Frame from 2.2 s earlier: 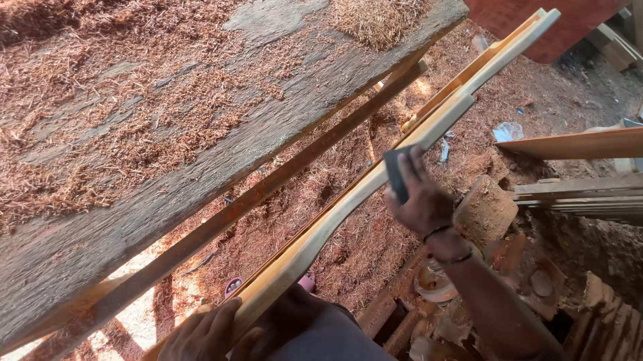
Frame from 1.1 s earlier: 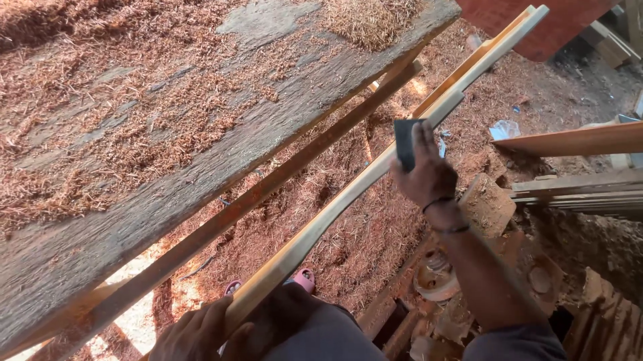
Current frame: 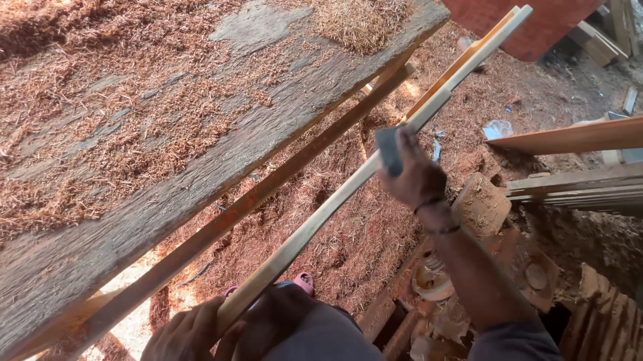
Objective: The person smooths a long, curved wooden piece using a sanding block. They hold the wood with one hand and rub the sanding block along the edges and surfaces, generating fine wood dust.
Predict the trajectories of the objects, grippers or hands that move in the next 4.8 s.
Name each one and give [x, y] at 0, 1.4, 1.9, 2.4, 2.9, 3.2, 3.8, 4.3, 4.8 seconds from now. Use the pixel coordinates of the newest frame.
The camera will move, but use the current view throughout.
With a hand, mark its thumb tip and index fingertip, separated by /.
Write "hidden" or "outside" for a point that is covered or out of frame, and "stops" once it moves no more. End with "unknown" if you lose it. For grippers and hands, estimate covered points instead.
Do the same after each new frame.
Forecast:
long curved wooden panel with slats: [341, 196] [336, 197] [322, 201] [310, 207] [310, 203] [306, 208] [298, 220] [312, 198] [306, 208]
gray-green sanding block: [390, 149] [403, 131] [362, 172] [344, 182] [320, 226] [318, 236] [336, 215] [327, 227] [377, 155]
left hand: [239, 328]/[223, 292] [246, 325]/[222, 294] [246, 323]/[222, 289] [251, 328]/[229, 298] [251, 326]/[231, 294] [251, 321]/[230, 294] stops
right hand: [387, 170]/[402, 132] [398, 152]/[411, 109] [370, 189]/[364, 153] [351, 204]/[348, 169] [322, 245]/[307, 221] [325, 260]/[310, 229] [340, 240]/[324, 208] [329, 250]/[317, 215] [376, 180]/[371, 147]

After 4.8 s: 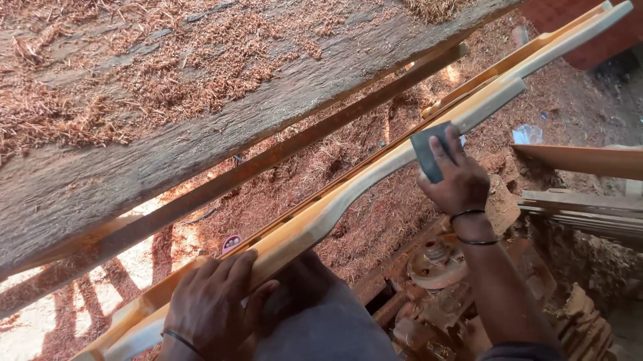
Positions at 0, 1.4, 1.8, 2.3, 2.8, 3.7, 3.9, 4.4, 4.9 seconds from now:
long curved wooden panel with slats: [352, 188] [340, 193] [338, 191] [339, 184] [340, 188] [343, 183] [340, 188] [345, 187] [341, 194]
gray-green sanding block: [429, 152] [374, 186] [376, 186] [342, 210] [381, 173] [360, 199] [369, 191] [353, 207] [389, 180]
left hand: [272, 285]/[254, 249] [281, 294]/[261, 255] [282, 298]/[260, 262] [283, 298]/[263, 260] [285, 302]/[266, 261] [286, 302]/[270, 260] [284, 303]/[267, 262] [282, 303]/[267, 260] [277, 300]/[260, 261]
right hand: [418, 178]/[426, 142] [374, 212]/[375, 182] [377, 212]/[372, 180] [361, 219]/[343, 209] [377, 199]/[388, 187] [365, 215]/[368, 197] [377, 203]/[378, 199] [365, 224]/[363, 201] [389, 203]/[397, 167]

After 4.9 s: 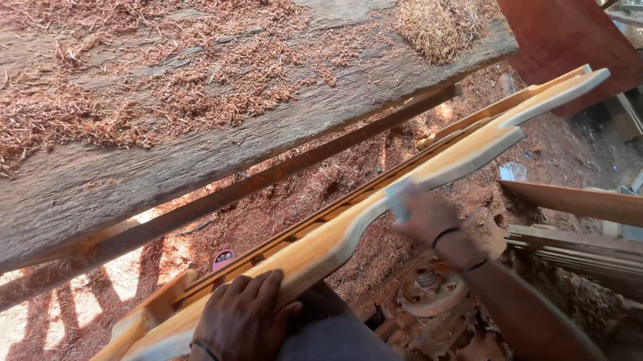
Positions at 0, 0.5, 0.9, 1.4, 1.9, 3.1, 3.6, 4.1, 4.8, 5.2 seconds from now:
long curved wooden panel with slats: [362, 209] [361, 213] [368, 210] [371, 205] [380, 202] [367, 205] [361, 205] [360, 209] [350, 209] [350, 202]
gray-green sanding block: [398, 200] [380, 221] [389, 217] [398, 201] [365, 224] [353, 250] [367, 224] [369, 234] [376, 234] [369, 230]
left hand: [296, 307]/[280, 268] [293, 308]/[278, 268] [290, 308]/[276, 266] [288, 299]/[272, 261] [288, 301]/[271, 261] [299, 305]/[281, 265] [302, 312]/[284, 271] [308, 314]/[287, 264] stops
right hand: [397, 221]/[405, 188] [380, 243]/[373, 215] [386, 240]/[389, 206] [392, 225]/[395, 193] [371, 241]/[371, 210] [378, 278]/[340, 241] [380, 246]/[356, 223] [384, 260]/[359, 229] [386, 259]/[362, 226] [386, 260]/[357, 217]

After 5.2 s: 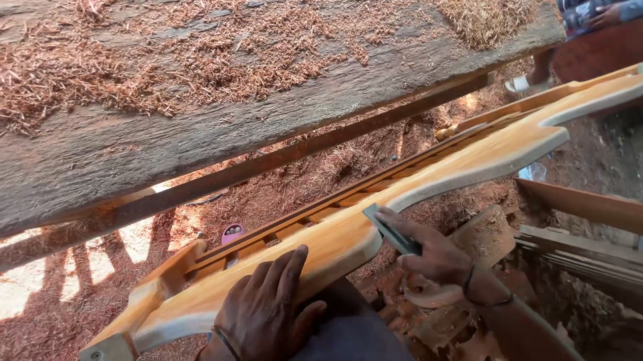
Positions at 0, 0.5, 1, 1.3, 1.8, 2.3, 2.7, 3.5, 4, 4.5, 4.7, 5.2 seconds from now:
long curved wooden panel with slats: [378, 201] [380, 202] [381, 203] [382, 205] [378, 208] [379, 206] [378, 207] [381, 208] [382, 200] [384, 206] [386, 205] [400, 207]
gray-green sanding block: [391, 231] [394, 237] [396, 238] [396, 235] [376, 269] [394, 235] [392, 230] [375, 261] [391, 234] [434, 203] [427, 206] [428, 213]
left hand: [321, 308]/[298, 246] [322, 308]/[306, 251] [323, 307]/[307, 256] [323, 307]/[309, 253] [318, 309]/[306, 255] [318, 310]/[303, 260] [320, 313]/[305, 259] [317, 309]/[305, 254] [314, 306]/[302, 252] [308, 305]/[301, 251] [308, 304]/[297, 251] [301, 305]/[294, 246]
right hand: [405, 263]/[379, 216] [390, 263]/[382, 218] [394, 261]/[385, 212] [393, 260]/[383, 215] [383, 286]/[369, 236] [392, 261]/[373, 218] [398, 251]/[376, 216] [390, 283]/[360, 235] [390, 259]/[379, 216] [432, 219]/[439, 186] [418, 221]/[424, 188] [428, 226]/[429, 195]

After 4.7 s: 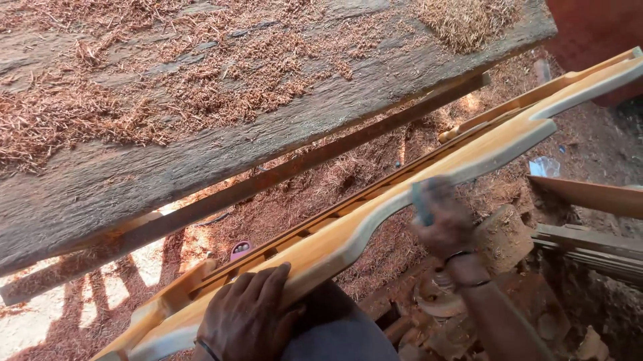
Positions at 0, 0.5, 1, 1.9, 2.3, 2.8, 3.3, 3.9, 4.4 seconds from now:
long curved wooden panel with slats: [368, 209] [384, 208] [387, 210] [405, 210] [407, 212] [401, 217] [393, 217] stops
gray-green sanding block: [422, 203] [422, 211] [472, 178] [378, 232] [370, 240] [347, 274] [363, 252] [336, 278] [359, 261]
left hand: [299, 314]/[284, 263] [294, 316]/[282, 258] [297, 313]/[279, 255] [294, 301]/[283, 257] [293, 305]/[280, 258] [289, 305]/[283, 256] [273, 311]/[276, 249] [261, 330]/[271, 254] [255, 331]/[268, 255]
right hand: [415, 219]/[417, 185] [425, 223]/[420, 192] [461, 197]/[470, 160] [362, 252]/[375, 221] [351, 245]/[375, 221] [329, 281]/[346, 256] [344, 265]/[364, 231] [331, 303]/[332, 250] [352, 287]/[361, 237]

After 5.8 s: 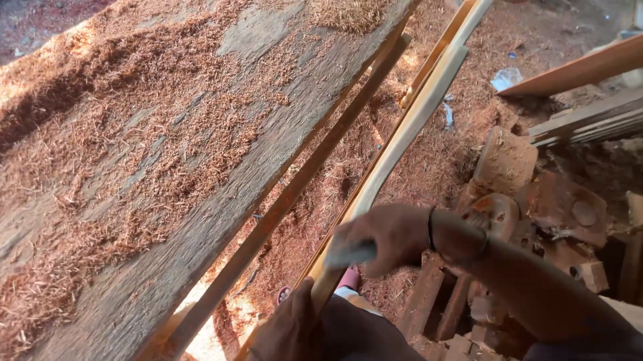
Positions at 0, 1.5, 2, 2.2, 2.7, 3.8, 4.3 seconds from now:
long curved wooden panel with slats: hidden [365, 191] [370, 185] [370, 188] [372, 190] [371, 192] [373, 201]
gray-green sanding block: [350, 255] [350, 270] [361, 223] [364, 239] [364, 244] [366, 231] [363, 249]
right hand: [373, 267]/[345, 249] [376, 267]/[348, 259] [378, 240]/[350, 235] [386, 238]/[365, 228] [390, 248]/[360, 245] [383, 251]/[354, 228] [370, 264]/[351, 229]

